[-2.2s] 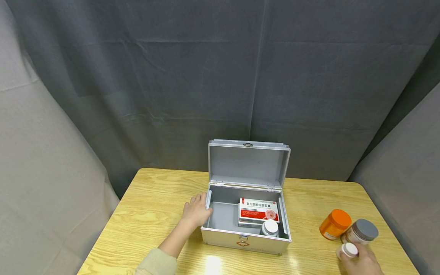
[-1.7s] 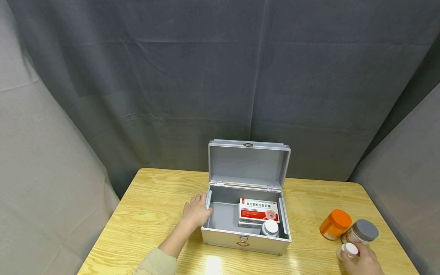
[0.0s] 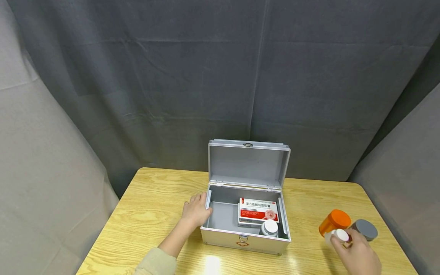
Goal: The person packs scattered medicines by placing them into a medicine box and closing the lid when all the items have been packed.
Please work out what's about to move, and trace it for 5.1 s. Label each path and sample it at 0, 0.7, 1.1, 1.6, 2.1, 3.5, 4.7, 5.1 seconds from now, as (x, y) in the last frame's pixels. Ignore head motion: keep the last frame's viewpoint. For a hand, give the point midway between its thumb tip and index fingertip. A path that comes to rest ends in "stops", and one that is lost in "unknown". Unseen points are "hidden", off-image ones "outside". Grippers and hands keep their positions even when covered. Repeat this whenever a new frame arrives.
small white pill bottle: (337, 238) (322, 220) (307, 210) (285, 206) (269, 209) (250, 224) (249, 228) (248, 228)
right hand: (342, 232) (325, 216) (311, 207) (290, 202) (272, 205) (254, 221) (253, 225) (252, 224)

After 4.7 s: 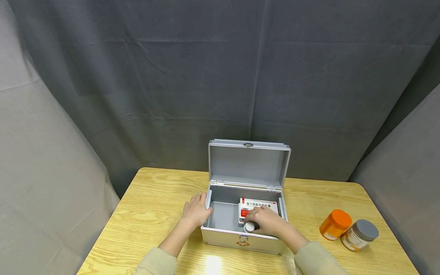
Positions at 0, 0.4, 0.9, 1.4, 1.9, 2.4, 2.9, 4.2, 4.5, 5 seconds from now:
right hand: (253, 225) (252, 224) (254, 217) (253, 201) (267, 194) (289, 189) (308, 188) (330, 203) (331, 207) (332, 213)

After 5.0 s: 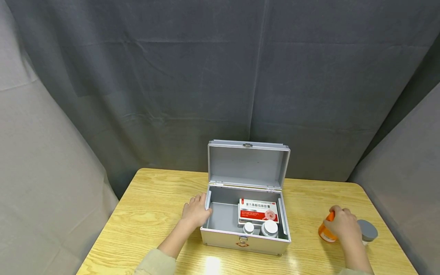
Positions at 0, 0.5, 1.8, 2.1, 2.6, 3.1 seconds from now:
orange pill bottle: (331, 226) (330, 227) (320, 204) (313, 199) (295, 194) (275, 192)
right hand: (331, 213) (331, 214) (326, 193) (320, 189) (302, 185) (281, 184)

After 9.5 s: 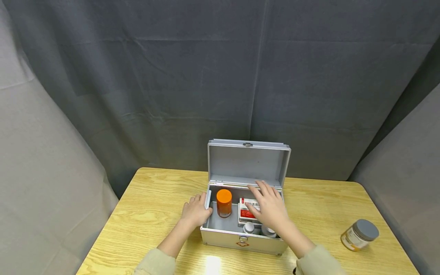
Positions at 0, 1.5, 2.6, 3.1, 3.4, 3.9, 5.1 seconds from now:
right hand: (253, 194) (316, 191) (353, 207) (356, 215) (359, 219) stops

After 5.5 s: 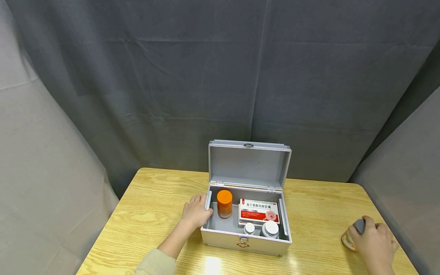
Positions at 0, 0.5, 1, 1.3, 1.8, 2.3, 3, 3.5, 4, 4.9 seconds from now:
jar with gray lid: (357, 235) (355, 228) (348, 218) (342, 213) (327, 207) (307, 199) (280, 197) (262, 202) (246, 209) (230, 215)
right hand: (359, 219) (357, 214) (351, 206) (345, 202) (329, 195) (311, 188) (283, 187) (264, 193) (248, 198) (231, 206)

